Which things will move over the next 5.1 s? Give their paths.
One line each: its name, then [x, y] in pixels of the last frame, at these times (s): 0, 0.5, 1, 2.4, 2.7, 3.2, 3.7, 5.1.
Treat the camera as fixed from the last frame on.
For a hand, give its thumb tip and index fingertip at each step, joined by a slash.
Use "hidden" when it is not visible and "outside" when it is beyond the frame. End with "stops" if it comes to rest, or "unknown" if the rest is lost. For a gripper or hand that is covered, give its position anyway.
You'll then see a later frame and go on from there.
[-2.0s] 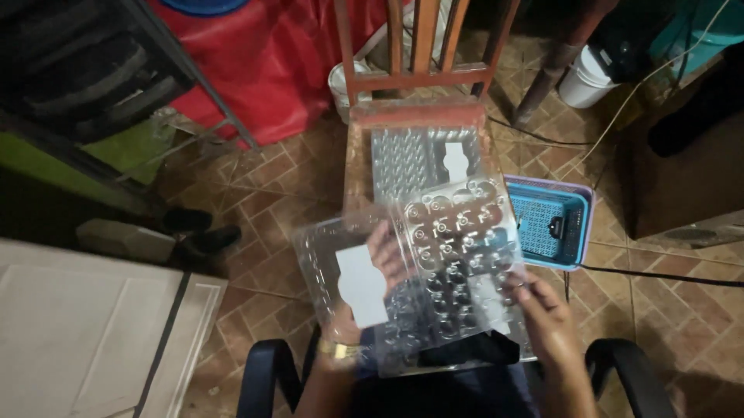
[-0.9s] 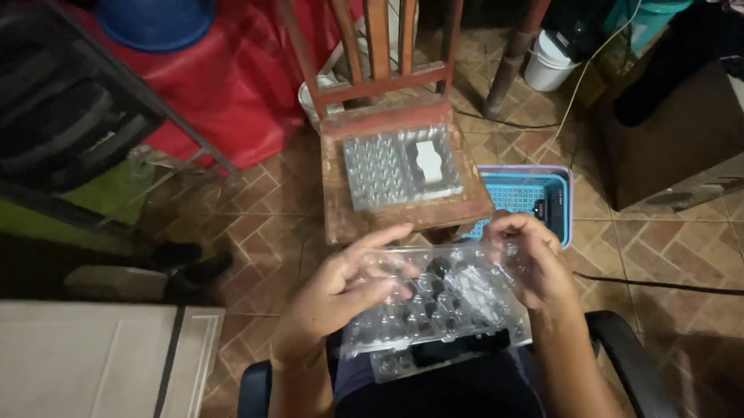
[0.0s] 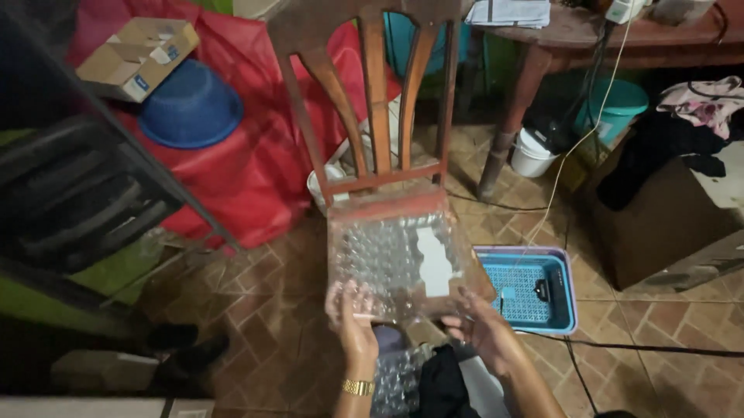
clear plastic egg carton with white label: [398, 258] [406, 244] stops
left hand: [348, 291]/[337, 285] [365, 274]/[353, 262] [360, 269]/[354, 262] [357, 264]/[352, 270] [359, 266]/[353, 271] [354, 256]/[349, 267] [359, 276]/[359, 267] [356, 235]/[351, 239]
right hand: [474, 298]/[459, 288] [468, 253]/[464, 244] [455, 255]/[457, 246] [451, 261]/[456, 250] [443, 262]/[450, 260] [454, 262]/[458, 265] [450, 263]/[455, 264] [441, 246]/[446, 252]

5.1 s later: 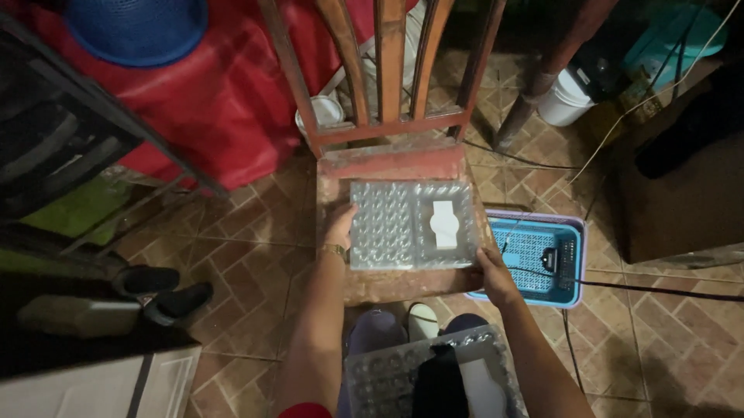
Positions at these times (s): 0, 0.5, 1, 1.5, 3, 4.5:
clear plastic egg carton with white label: [413, 224] [412, 223] [411, 225] [412, 229] [417, 242] [417, 242]
clear plastic egg carton with white label: [430, 379] [430, 379] [430, 379] [430, 379] [430, 379] outside
black cloth: [439, 384] [439, 384] [439, 384] [439, 384] [448, 405] [499, 412]
left hand: [357, 205]/[350, 207] [354, 205]/[346, 204] [359, 241]/[353, 241] [360, 244]/[353, 244] [342, 333]/[338, 319] [471, 417]/[481, 382]
right hand: [465, 238]/[467, 240] [477, 239]/[473, 236] [468, 246]/[471, 241] [472, 247]/[474, 240] outside/[471, 398] outside

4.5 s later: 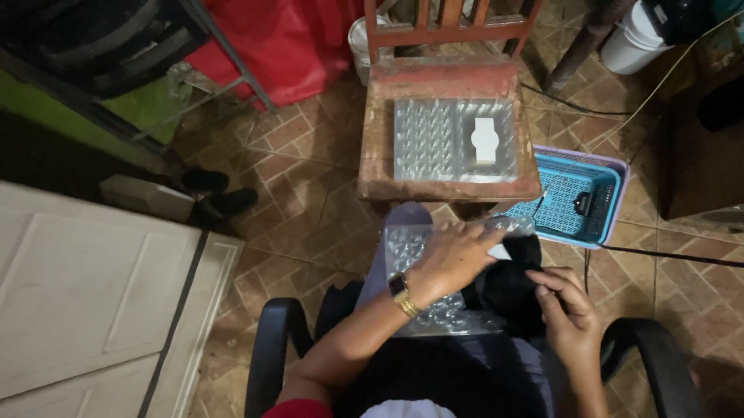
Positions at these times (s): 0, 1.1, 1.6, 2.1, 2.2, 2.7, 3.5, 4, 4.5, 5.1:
clear plastic egg carton with white label: [456, 279] [486, 270] [486, 270] [486, 270] [486, 270] [471, 277] stops
black cloth: [509, 288] [474, 266] [459, 270] [533, 381] [548, 387] [490, 294] [502, 326] [497, 317] [492, 322] [485, 316]
left hand: [488, 260]/[501, 234] [453, 220]/[453, 229] [436, 215]/[440, 218] [490, 324]/[495, 325] [493, 333]/[497, 334] [411, 233]/[384, 220] [420, 238]/[391, 224] stops
right hand: [542, 288]/[530, 276] [539, 308]/[530, 277] [555, 310]/[548, 293] outside/[715, 398] [669, 386]/[666, 355] [473, 304]/[486, 279] [499, 265]/[512, 252] [500, 251]/[510, 242] [494, 252]/[503, 244] [477, 271]/[483, 260]

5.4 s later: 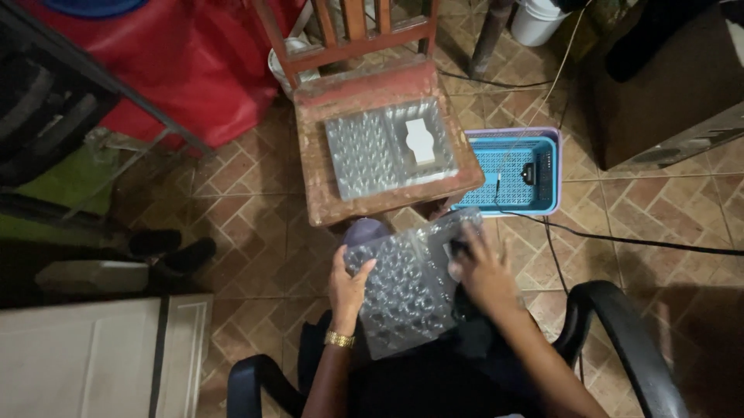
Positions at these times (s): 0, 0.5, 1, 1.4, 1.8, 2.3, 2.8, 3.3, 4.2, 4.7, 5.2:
clear plastic egg carton with white label: [427, 283] [428, 284] [427, 282] [431, 282] [429, 272] [426, 253] [429, 248] [431, 253] [434, 259] stops
black cloth: [468, 319] [460, 304] [463, 304] [459, 305] [485, 317] [458, 312] [462, 316] [463, 314] [460, 299] [462, 304] [473, 296]
left hand: [375, 261]/[345, 246] [375, 261]/[345, 246] [374, 261]/[344, 246] [376, 261]/[345, 246] [375, 258]/[359, 244] [380, 246]/[376, 250] [382, 251]/[378, 250] [381, 248]/[381, 247] [383, 248]/[385, 247] [385, 253]/[385, 249] [380, 254]/[382, 251]
right hand: [450, 271]/[455, 257] [449, 299]/[455, 285] [461, 310]/[463, 304] [454, 315]/[461, 304] [492, 277]/[497, 262] [461, 274]/[467, 268] [477, 288]/[488, 289] [476, 275]/[486, 270] [449, 274]/[452, 258] [458, 307]/[458, 285] [469, 239]/[478, 227]

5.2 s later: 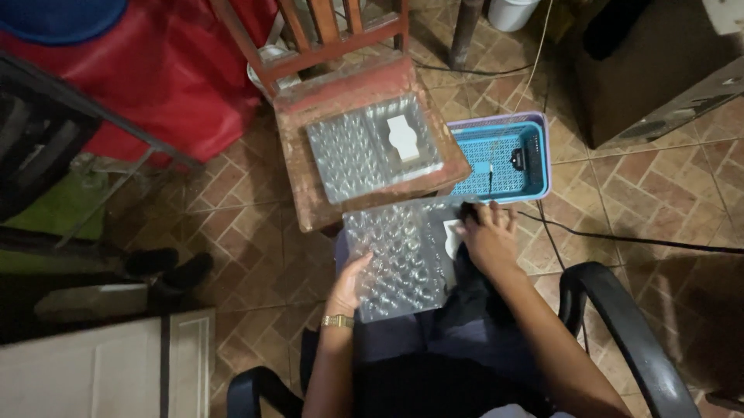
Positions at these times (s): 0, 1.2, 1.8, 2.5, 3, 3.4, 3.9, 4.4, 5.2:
right hand: [459, 231]/[467, 219] [442, 251]/[447, 234] [445, 238]/[450, 221] [440, 227]/[426, 211] [438, 233]/[423, 219] [472, 223]/[460, 208] [458, 235]/[445, 218] [457, 234]/[444, 219] [469, 232]/[455, 215]

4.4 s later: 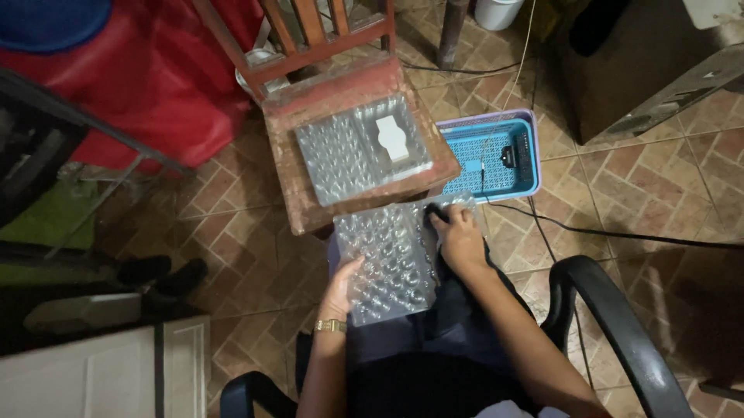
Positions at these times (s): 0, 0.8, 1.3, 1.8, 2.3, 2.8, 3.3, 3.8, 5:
clear plastic egg carton with white label: [413, 259] [415, 259] [414, 258] [412, 256] [412, 259] [413, 259] [401, 274] stops
black cloth: [451, 293] [459, 293] [458, 293] [466, 287] [464, 287] [464, 292] [487, 305] [475, 294] [481, 296]
left hand: [363, 257]/[365, 255] [363, 257]/[366, 254] [364, 256]/[367, 254] [365, 256]/[368, 255] [362, 258]/[365, 257] [362, 260]/[364, 257] [345, 272]/[348, 270] stops
right hand: [449, 233]/[436, 218] [461, 230]/[447, 213] [461, 229]/[447, 210] [470, 217]/[458, 198] [465, 220]/[454, 207] [473, 235]/[460, 221] [506, 287]/[490, 281] [479, 241]/[477, 233] [480, 251]/[469, 245]

